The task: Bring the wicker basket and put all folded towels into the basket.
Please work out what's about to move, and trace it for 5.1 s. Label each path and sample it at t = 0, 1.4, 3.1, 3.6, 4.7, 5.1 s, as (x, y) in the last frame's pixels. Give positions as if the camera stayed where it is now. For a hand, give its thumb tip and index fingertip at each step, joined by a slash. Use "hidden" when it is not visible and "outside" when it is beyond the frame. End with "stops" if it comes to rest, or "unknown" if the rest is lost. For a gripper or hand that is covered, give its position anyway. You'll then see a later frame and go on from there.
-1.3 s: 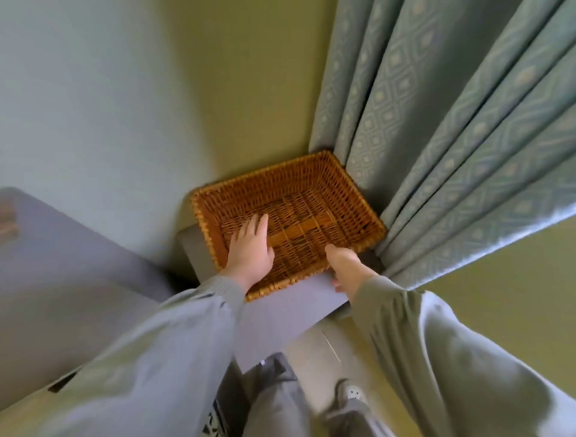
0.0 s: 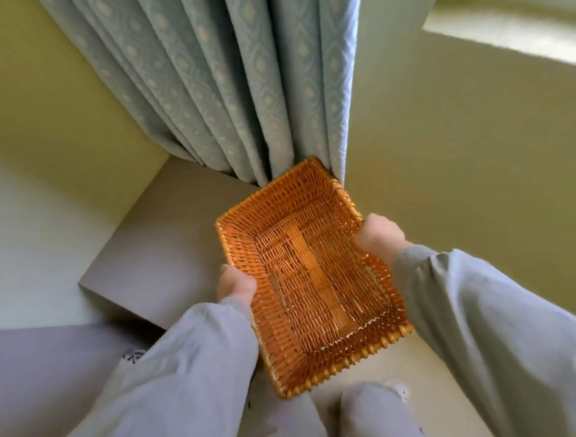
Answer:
wicker basket: (311, 275) outside outside outside stops
left hand: (244, 280)/(233, 275) outside outside outside outside outside
right hand: (363, 235)/(362, 240) outside outside outside outside outside

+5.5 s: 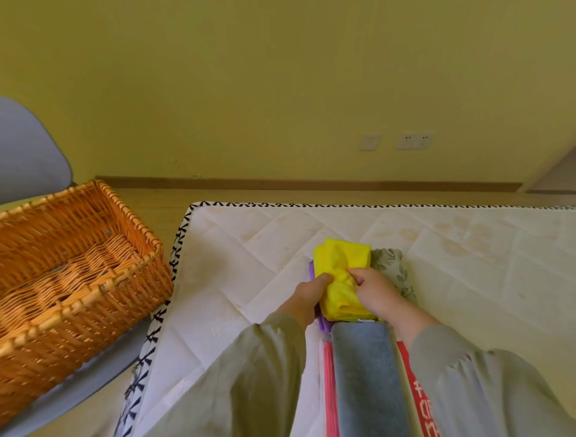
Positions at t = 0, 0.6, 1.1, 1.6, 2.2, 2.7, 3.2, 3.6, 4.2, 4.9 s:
wicker basket: (68, 288) (68, 288) (68, 288) (68, 288) (31, 288) (34, 289) outside stops
yellow and purple folded towel stack: (343, 280) (269, 240) (2, 251) outside outside (2, 352) outside outside outside outside
left hand: (334, 277)/(323, 285) (247, 238)/(256, 239) outside outside outside outside outside outside outside (186, 314)/(193, 278)
right hand: (355, 284)/(342, 271) (268, 226)/(295, 234) outside/(40, 256) outside outside outside outside outside/(5, 329) outside/(22, 297) (235, 284)/(235, 258)

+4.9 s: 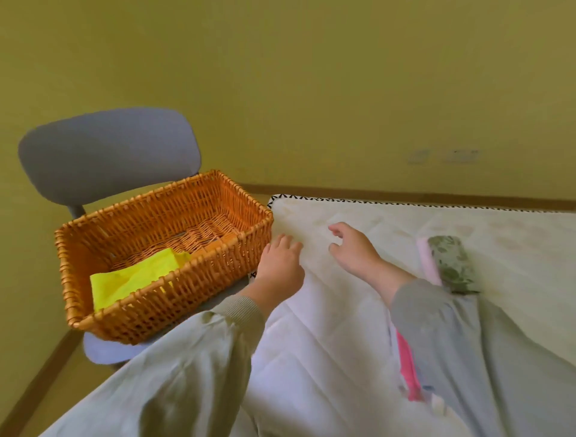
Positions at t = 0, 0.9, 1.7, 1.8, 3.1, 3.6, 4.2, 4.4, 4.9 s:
pink folded towel stack: (407, 365) (411, 351) (331, 313) (330, 312) (318, 309) (313, 312) (281, 255) (230, 230) (148, 196)
blue rolled towel: hidden (471, 342) (383, 306) (374, 305) (386, 269) (388, 303) (356, 269) stops
left hand: (298, 261)/(300, 238) (406, 335)/(412, 345) (343, 298)/(337, 303) (340, 297)/(334, 303) (303, 296)/(308, 299) (299, 301)/(302, 303) (262, 255)/(267, 241) (212, 234)/(216, 221) (70, 234)/(75, 210)
right hand: (332, 244)/(329, 227) (426, 301)/(433, 312) (360, 278)/(346, 292) (360, 281)/(341, 295) (388, 284)/(393, 254) (358, 306)/(370, 281) (293, 248)/(291, 246) (242, 224)/(241, 218) (165, 193)/(165, 188)

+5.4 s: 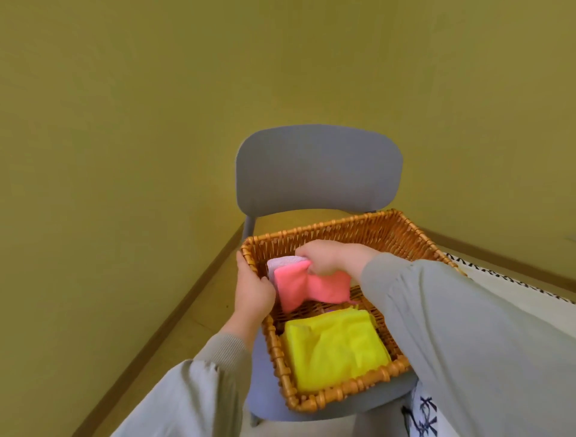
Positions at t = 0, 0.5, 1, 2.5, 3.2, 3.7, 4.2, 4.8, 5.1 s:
wicker basket: (347, 302) (364, 294) (365, 297) (358, 299) stops
pink folded towel stack: (308, 284) (301, 295) (298, 294) (303, 287) stops
blue rolled towel: hidden hidden hidden hidden outside hidden outside (445, 290) (397, 297)
left hand: (260, 280)/(236, 248) (263, 276)/(245, 242) (263, 277)/(246, 242) (544, 409)/(542, 396) outside outside/(572, 413) (452, 301)/(442, 301) (337, 297)/(322, 280) (332, 297)/(319, 281)
right hand: (311, 266)/(308, 270) (295, 273)/(294, 272) (282, 299)/(277, 284) outside outside outside (466, 290)/(462, 285) (386, 282)/(385, 281) (367, 296)/(367, 295)

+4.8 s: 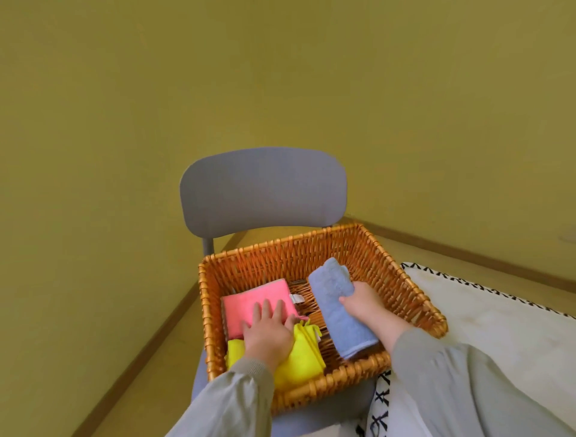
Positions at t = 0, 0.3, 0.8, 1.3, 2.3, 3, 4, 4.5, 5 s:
blue rolled towel: (341, 308) (324, 320) (322, 323) (326, 279) (327, 278) (324, 278) stops
left hand: (289, 313)/(279, 297) (286, 314)/(277, 298) (286, 315)/(277, 299) (293, 316)/(280, 297) (291, 315)/(280, 296) (290, 316)/(280, 297) (391, 317)/(381, 283) outside/(537, 385) outside
right hand: (338, 296)/(340, 296) (326, 311)/(330, 309) (323, 318)/(322, 316) (328, 271)/(326, 273) (310, 297)/(300, 271) (318, 292)/(301, 267) (421, 309)/(418, 278) outside outside

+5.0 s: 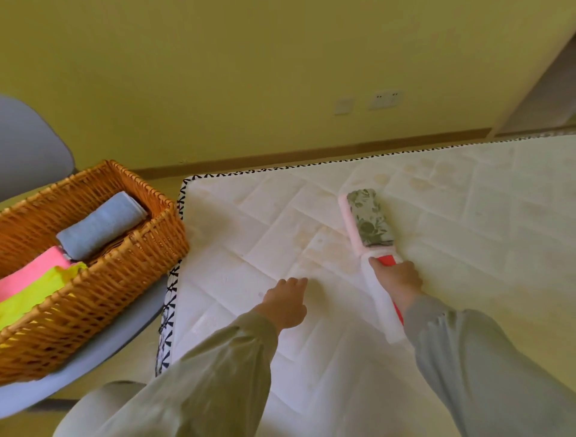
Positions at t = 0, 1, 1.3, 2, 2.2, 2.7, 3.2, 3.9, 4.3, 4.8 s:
white towel with red label: (387, 293) (215, 253) (146, 223) (84, 208) (105, 225) (120, 243) (125, 245) (111, 245) stops
left hand: (299, 301)/(305, 275) (232, 283)/(228, 273) (156, 258)/(154, 245) (63, 240)/(47, 218) (80, 244)/(78, 232) (99, 243)/(91, 246) (99, 246)/(98, 244) (138, 202)/(147, 187) (245, 222)/(246, 198) (297, 244)/(295, 225)
right hand: (370, 259)/(402, 267) (221, 202)/(217, 230) (162, 166)/(157, 183) (92, 181)/(116, 181) (117, 196)/(138, 200) (123, 209)/(140, 205) (127, 253)/(125, 224) (180, 180)/(180, 174) (285, 197)/(287, 191) (360, 212)/(376, 205)

